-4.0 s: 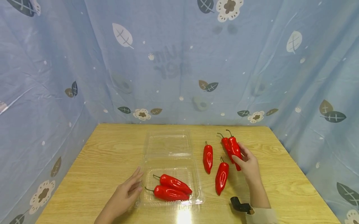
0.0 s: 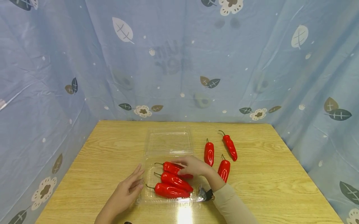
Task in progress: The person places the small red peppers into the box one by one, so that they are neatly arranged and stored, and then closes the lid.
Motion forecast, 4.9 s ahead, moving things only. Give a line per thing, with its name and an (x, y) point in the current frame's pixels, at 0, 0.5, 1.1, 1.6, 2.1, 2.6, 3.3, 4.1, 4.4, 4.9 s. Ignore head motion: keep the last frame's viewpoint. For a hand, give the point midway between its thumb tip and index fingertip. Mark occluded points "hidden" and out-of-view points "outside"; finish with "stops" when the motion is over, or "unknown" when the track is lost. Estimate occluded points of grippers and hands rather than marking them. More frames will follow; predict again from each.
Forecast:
right hand: (175, 168) (176, 163) (190, 159) (211, 153) (226, 146) (234, 142) (234, 142) (230, 144) stops

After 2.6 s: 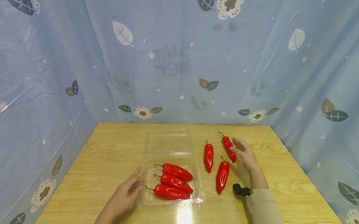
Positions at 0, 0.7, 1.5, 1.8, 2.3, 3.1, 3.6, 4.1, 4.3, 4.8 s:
red pepper: (229, 149) (229, 149) (226, 147) (226, 147) (227, 147) (225, 146) (217, 146) (204, 152) (198, 156) (183, 170)
right hand: (233, 143) (233, 143) (229, 145) (229, 146) (230, 146) (228, 145) (218, 145) (205, 152) (199, 156) (184, 170)

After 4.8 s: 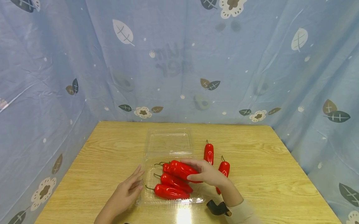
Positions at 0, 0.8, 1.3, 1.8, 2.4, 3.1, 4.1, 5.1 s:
red pepper: (184, 170) (175, 185) (172, 189) (173, 191) (177, 192) stops
right hand: (184, 170) (175, 185) (171, 189) (173, 191) (173, 188) (187, 171) (224, 166) (227, 172)

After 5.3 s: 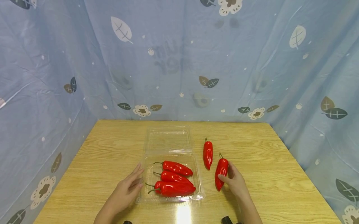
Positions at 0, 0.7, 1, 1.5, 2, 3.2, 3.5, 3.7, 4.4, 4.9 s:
red pepper: (222, 173) (223, 172) (225, 171) (226, 171) (227, 169) (217, 163) (205, 161) (197, 161) (182, 166) (177, 173)
right hand: (225, 170) (227, 169) (228, 169) (230, 169) (230, 168) (219, 161) (207, 158) (198, 160) (181, 165) (176, 173)

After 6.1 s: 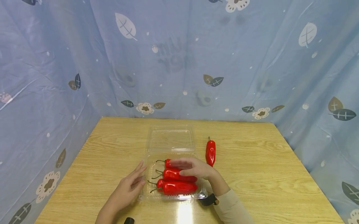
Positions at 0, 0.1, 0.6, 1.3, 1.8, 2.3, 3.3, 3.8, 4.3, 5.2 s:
red pepper: (210, 153) (210, 153) (210, 153) (210, 153) (210, 153) (210, 153) (212, 153) (213, 152) (212, 149) (199, 152)
right hand: (175, 169) (176, 168) (190, 153) (211, 145) (216, 146) (216, 148) (214, 150) (214, 150) (213, 147) (199, 149)

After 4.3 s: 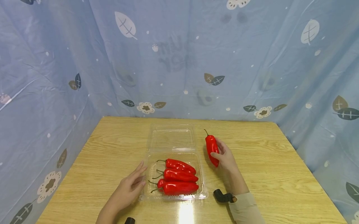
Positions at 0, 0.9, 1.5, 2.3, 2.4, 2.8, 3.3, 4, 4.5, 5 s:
red pepper: (212, 149) (200, 152) (188, 154) (180, 164) stops
right hand: (214, 146) (200, 149) (188, 152) (178, 163) (177, 164) (176, 165) (176, 161) (182, 156) (188, 152) (195, 147)

